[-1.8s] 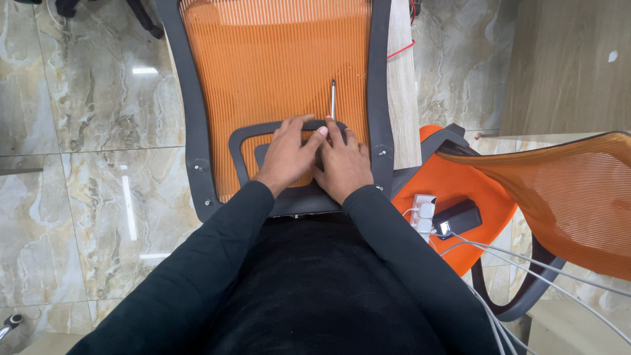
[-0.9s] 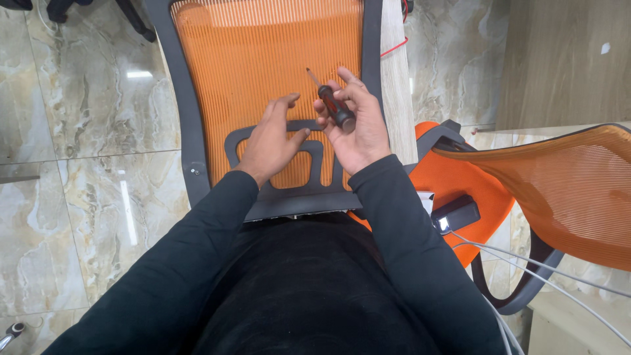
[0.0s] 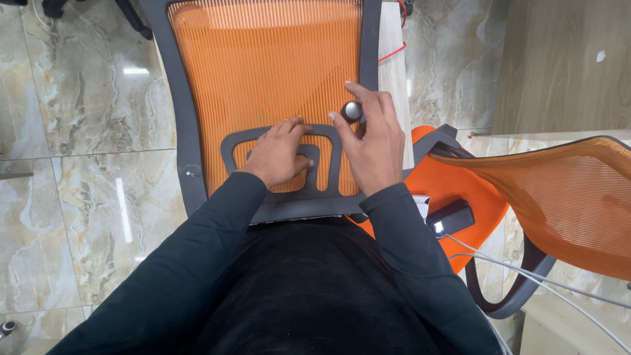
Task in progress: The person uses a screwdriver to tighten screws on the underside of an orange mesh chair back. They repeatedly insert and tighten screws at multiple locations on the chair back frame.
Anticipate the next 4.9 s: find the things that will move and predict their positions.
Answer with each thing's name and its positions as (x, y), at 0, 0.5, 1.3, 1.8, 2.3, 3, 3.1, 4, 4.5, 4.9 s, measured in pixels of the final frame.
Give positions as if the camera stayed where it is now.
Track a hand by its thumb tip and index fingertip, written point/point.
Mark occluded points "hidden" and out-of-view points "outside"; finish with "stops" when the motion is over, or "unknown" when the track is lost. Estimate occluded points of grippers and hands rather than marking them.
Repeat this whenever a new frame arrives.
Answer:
screwdriver with red and black handle: (352, 112) (364, 132) (354, 136) (355, 134) (355, 131) (353, 129) (350, 130) (339, 127) (345, 128) (346, 131)
left hand: (310, 163)/(308, 124) (304, 173)/(306, 133) (312, 178)/(308, 141) (308, 177)/(310, 141) (309, 177)/(309, 139) (309, 177)/(308, 142) (308, 176)/(308, 141) (302, 182)/(304, 148) (286, 186)/(299, 156) (277, 187)/(298, 155)
right hand: (336, 117)/(350, 88) (370, 147)/(375, 114) (354, 149)/(360, 109) (350, 144)/(366, 105) (353, 150)/(362, 104) (347, 140)/(360, 95) (343, 142)/(355, 103) (329, 131)/(339, 99) (339, 128)/(355, 99) (344, 135)/(363, 112)

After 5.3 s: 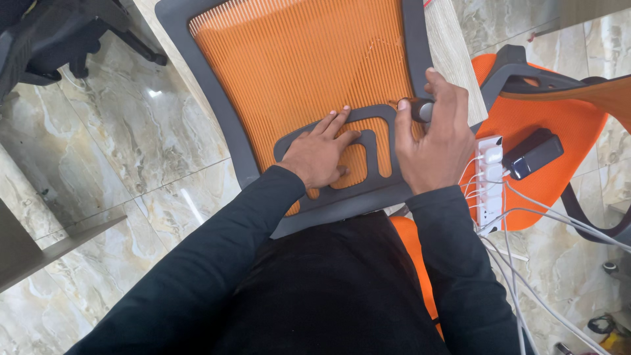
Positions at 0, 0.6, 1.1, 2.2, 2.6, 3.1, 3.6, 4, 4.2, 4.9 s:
screwdriver with red and black handle: (416, 107) (416, 101) (420, 100) (415, 98) (413, 96) (416, 90) (411, 92) (407, 91) (406, 90) (409, 112)
right hand: (405, 102)/(429, 77) (423, 101)/(437, 65) (422, 98)/(449, 57) (410, 98)/(421, 60) (408, 95)/(417, 53) (412, 94)/(425, 49) (408, 96)/(414, 61) (398, 98)/(401, 68) (395, 97)/(404, 61) (390, 102)/(405, 86)

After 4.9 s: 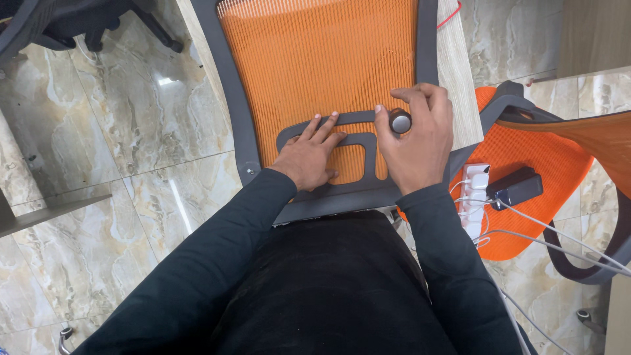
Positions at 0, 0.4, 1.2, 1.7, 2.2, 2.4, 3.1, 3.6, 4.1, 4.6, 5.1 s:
screwdriver with red and black handle: (398, 121) (392, 143) (438, 72) (424, 33) (419, 98) (452, 53) (409, 55) (384, 82) (430, 110) (430, 130) (456, 120)
left hand: (336, 175)/(343, 133) (363, 143)/(348, 121) (555, 187)/(489, 156) (540, 173)/(546, 179) (513, 162)/(507, 174) (501, 154)/(498, 173) (473, 141)/(475, 162) (461, 148)/(467, 167) (452, 129)/(434, 135) (427, 104)/(429, 102) (511, 151)/(476, 101)
right hand: (382, 110)/(397, 96) (372, 131)/(376, 119) (463, 25)/(449, 24) (518, 4)/(483, 6) (460, 27)/(433, 46) (442, 26)/(426, 54) (392, 33)/(402, 55) (370, 64)/(382, 68) (409, 92)/(415, 91) (414, 125)/(423, 108) (431, 117)/(437, 99)

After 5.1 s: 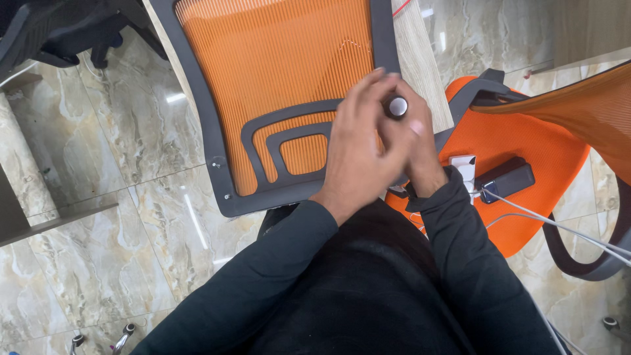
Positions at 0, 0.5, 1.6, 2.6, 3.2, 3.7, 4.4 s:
screwdriver with red and black handle: (395, 106) (343, 131) (361, 108) (364, 84) (384, 59) (402, 83) (385, 88)
left hand: (423, 121)/(389, 77) (418, 204)/(449, 193) (408, 221)/(431, 197) (427, 216)/(476, 186) (432, 220)/(457, 199) (410, 178)/(451, 141) (348, 161)/(347, 125)
right hand: (370, 104)/(375, 88) (330, 131)/(323, 115) (347, 141)/(337, 118) (347, 82)/(360, 68) (360, 47)/(365, 48) (388, 74)/(398, 70) (387, 95)/(378, 71)

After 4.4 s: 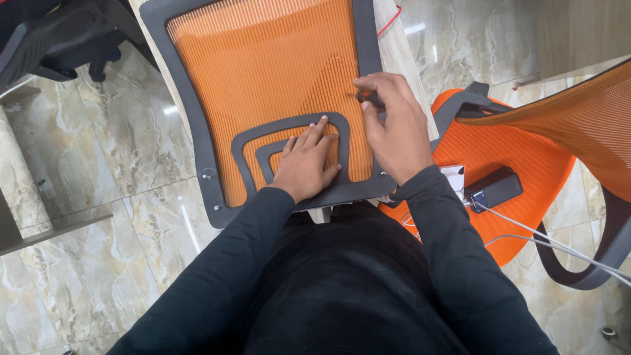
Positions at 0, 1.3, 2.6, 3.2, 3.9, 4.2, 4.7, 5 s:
screwdriver with red and black handle: (366, 97) (365, 123) (362, 113) (365, 120) (366, 116) (368, 112) (368, 119) (362, 123)
left hand: (336, 168)/(334, 132) (356, 135)/(365, 110) (358, 134)/(357, 109) (366, 128)/(362, 109) (365, 128)/(363, 99) (367, 129)/(365, 104) (369, 134)/(373, 105) (363, 132)/(367, 108)
right hand: (369, 104)/(358, 81) (355, 133)/(362, 99) (362, 131)/(349, 114) (361, 128)/(353, 111) (363, 124)/(356, 104) (368, 122)/(357, 106) (364, 123)/(361, 105) (355, 125)/(358, 106)

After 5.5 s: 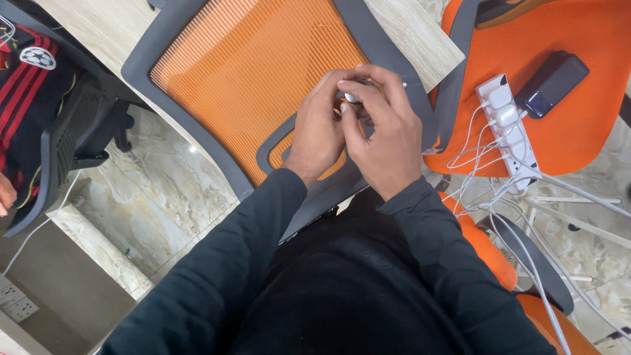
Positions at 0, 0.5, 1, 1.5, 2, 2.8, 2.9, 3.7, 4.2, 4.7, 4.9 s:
screwdriver with red and black handle: (350, 99) (343, 99) (346, 91) (345, 98) (347, 103) (344, 108) (344, 108) (341, 103) (344, 111) (342, 101) (341, 100)
left hand: (361, 105)/(361, 75) (358, 105)/(352, 81) (351, 107)/(340, 79) (352, 111)/(338, 92) (353, 111)/(341, 85) (352, 110)/(336, 92) (352, 111)/(338, 93) (351, 112)/(336, 91) (356, 113)/(343, 90) (354, 110)/(339, 87) (349, 113)/(338, 87)
right hand: (347, 107)/(343, 84) (342, 110)/(333, 87) (345, 109)/(336, 101) (348, 116)/(336, 108) (349, 117)/(336, 100) (344, 120)/(331, 107) (347, 119)/(332, 106) (343, 120)/(330, 110) (347, 123)/(335, 109) (351, 122)/(334, 107) (348, 116)/(329, 103)

